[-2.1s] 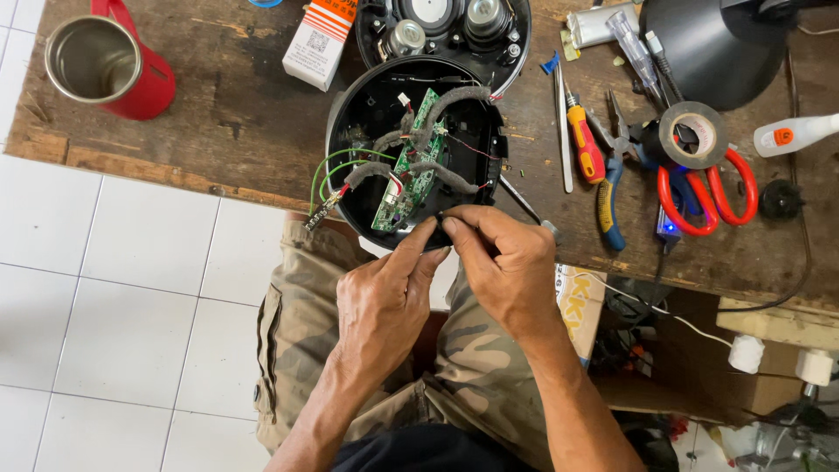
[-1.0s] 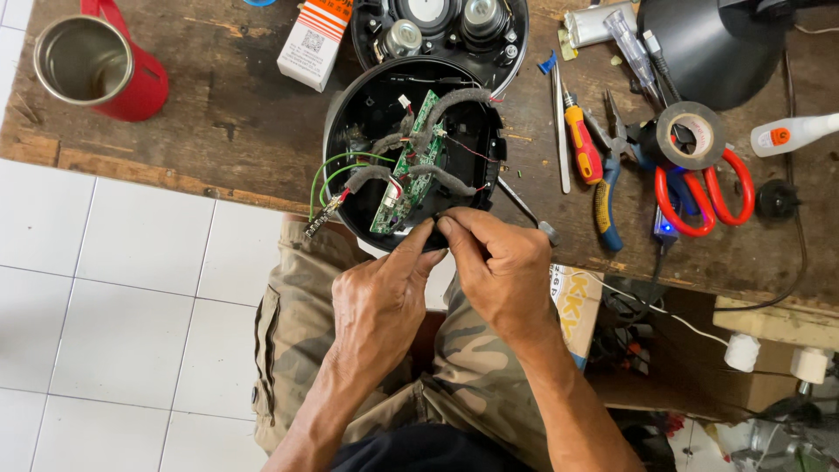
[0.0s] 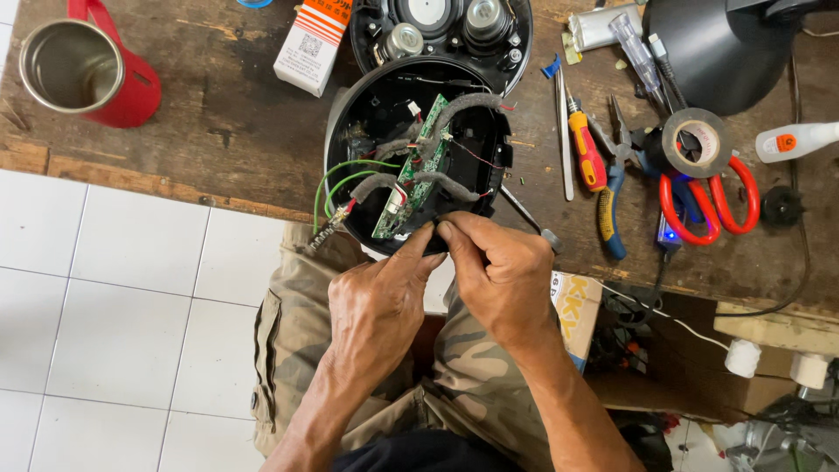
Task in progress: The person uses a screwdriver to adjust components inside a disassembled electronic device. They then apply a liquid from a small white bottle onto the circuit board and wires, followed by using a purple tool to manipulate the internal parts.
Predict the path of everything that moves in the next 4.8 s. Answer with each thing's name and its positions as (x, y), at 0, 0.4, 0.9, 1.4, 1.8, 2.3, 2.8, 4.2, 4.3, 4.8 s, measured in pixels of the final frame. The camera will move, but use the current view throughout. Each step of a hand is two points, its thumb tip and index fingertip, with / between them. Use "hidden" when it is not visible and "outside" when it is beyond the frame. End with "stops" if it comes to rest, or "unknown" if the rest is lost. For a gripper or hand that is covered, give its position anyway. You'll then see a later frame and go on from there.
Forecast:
round black plastic housing shell: (417, 156) (411, 155) (411, 162) (411, 162) (408, 171) (400, 180) (409, 195) (398, 216) stops
green circuit board with wires: (413, 168) (413, 168) (413, 168) (419, 183) (414, 195) (425, 199) (468, 197) (446, 238) (450, 239) (453, 248)
left hand: (434, 256)/(432, 227) (430, 260)/(429, 226) (398, 286)/(385, 255) (416, 260)/(400, 253) (421, 264)/(404, 267) (355, 260)/(344, 235) (379, 261)/(324, 200) (390, 265)/(391, 264) (383, 266)/(396, 271) (382, 275)/(400, 281)
right hand: (448, 225)/(439, 227) (449, 224)/(437, 225) (481, 232)/(482, 209) (534, 224)/(537, 203) (487, 247)/(489, 223) (426, 252)/(437, 232) (489, 222)/(496, 210) (491, 264)/(508, 207) (489, 258)/(509, 196) (485, 272)/(496, 201)

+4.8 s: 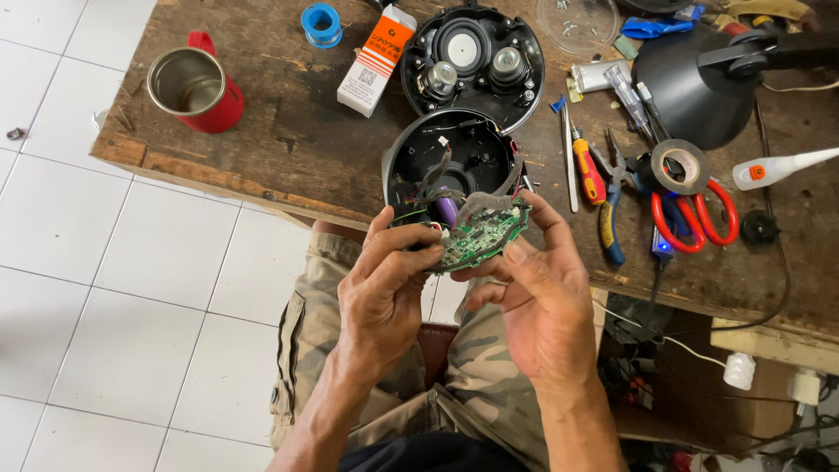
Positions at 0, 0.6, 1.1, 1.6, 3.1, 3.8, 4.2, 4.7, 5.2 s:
green circuit board with wires: (481, 236) (458, 201) (447, 186) (436, 170) (443, 187) (459, 198) (460, 203) (462, 200) (461, 234)
purple cylindrical battery: (448, 211) (448, 211) (449, 215) (460, 196) (422, 221) stops
left hand: (422, 255)/(438, 259) (415, 232)/(414, 221) (412, 220)/(404, 213) (395, 201)/(393, 201) (405, 211)/(401, 208) (421, 222)/(419, 212) (423, 225)/(425, 214) (427, 219)/(428, 201) (420, 248)/(363, 205)
right hand: (510, 249)/(517, 201) (527, 221)/(535, 185) (442, 239)/(456, 190) (460, 202)/(474, 180) (568, 185)/(567, 183) (506, 248)/(500, 243) (483, 253)/(474, 248) stops

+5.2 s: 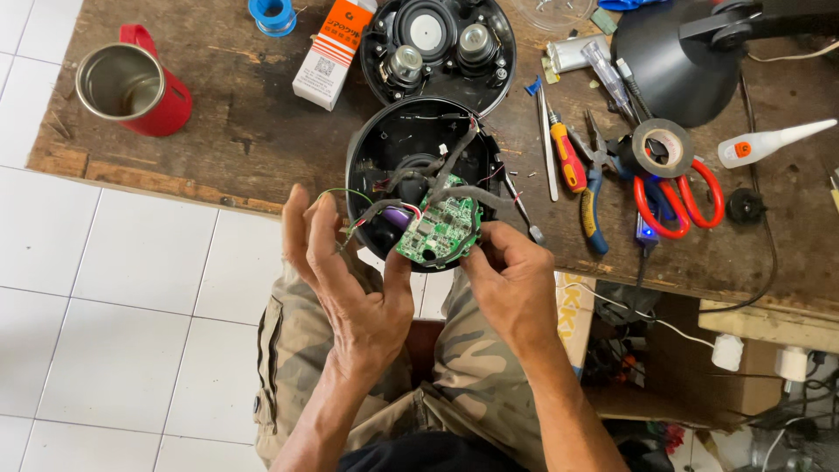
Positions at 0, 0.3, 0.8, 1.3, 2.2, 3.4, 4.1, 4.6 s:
left hand: (395, 245)/(330, 202) (391, 271)/(318, 224) (454, 301)/(452, 270) (446, 273)/(452, 261) (448, 277)/(446, 273) (434, 271)/(446, 267) (428, 275)/(450, 266) (445, 284)/(445, 284)
right hand: (462, 245)/(454, 242) (466, 247)/(453, 250) (465, 242)/(451, 247) (466, 241)/(457, 245) (462, 245)/(456, 253) (462, 244)/(457, 264) (461, 243)/(466, 269) (475, 241)/(463, 243)

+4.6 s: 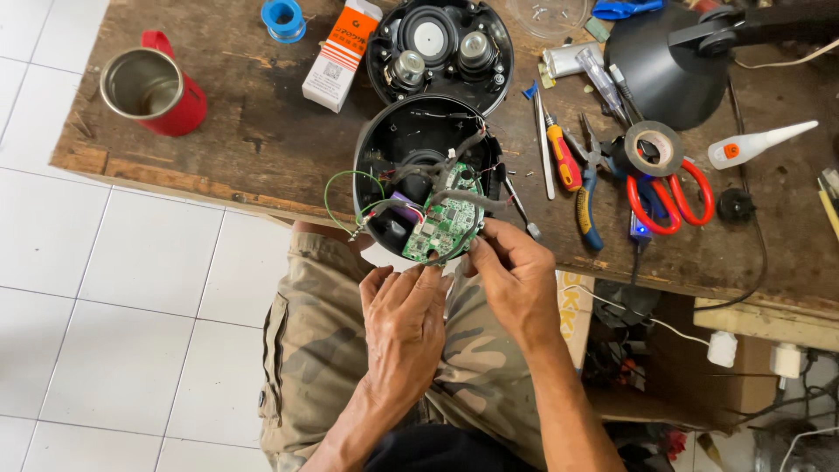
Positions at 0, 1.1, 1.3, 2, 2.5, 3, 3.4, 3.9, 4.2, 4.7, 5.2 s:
green circuit board with wires: (446, 218) (442, 209) (442, 209) (442, 209) (442, 209) (442, 209) (440, 209) (471, 195) (477, 209) (484, 216) (480, 216)
purple cylindrical battery: (405, 207) (405, 207) (405, 207) (405, 207) (405, 207) (405, 207) (405, 207) (405, 207) (405, 207) (434, 222) (427, 206)
left hand: (443, 279)/(442, 279) (367, 319)/(341, 272) (365, 317)/(339, 273) (372, 320)/(345, 274) (373, 329)/(355, 283) (317, 278)/(314, 242) (376, 219)/(358, 172) (403, 248)/(372, 195) (398, 195)/(384, 132) (413, 225)/(422, 182) (395, 225)/(424, 170)
right hand: (471, 237)/(460, 240) (539, 336)/(561, 301) (541, 338)/(564, 303) (559, 352)/(587, 319) (534, 350)/(554, 314) (456, 312)/(445, 288) (445, 247)/(438, 262) (493, 246)/(491, 256) (497, 256)/(493, 261) (508, 257)/(504, 260) (508, 263)/(503, 263)

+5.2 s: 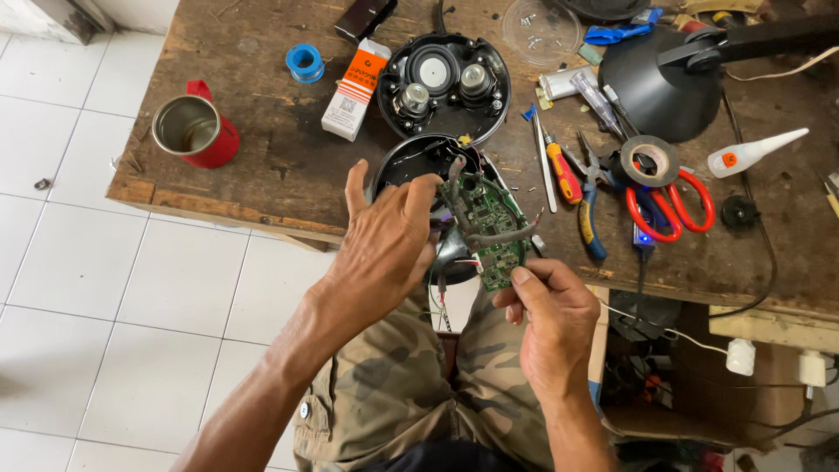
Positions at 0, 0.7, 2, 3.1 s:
round black plastic housing shell: (439, 207) (437, 212) (417, 226) (452, 206)
green circuit board with wires: (492, 232) (487, 242) (467, 226) (471, 191)
purple cylindrical battery: (439, 223) (440, 214) (348, 233) (383, 163)
left hand: (411, 241)/(436, 191) (427, 228)/(432, 189) (341, 254)/(342, 220) (393, 177)/(391, 156)
right hand: (518, 275)/(514, 275) (512, 285)/(504, 283) (501, 256)/(494, 263) (505, 235)/(499, 222)

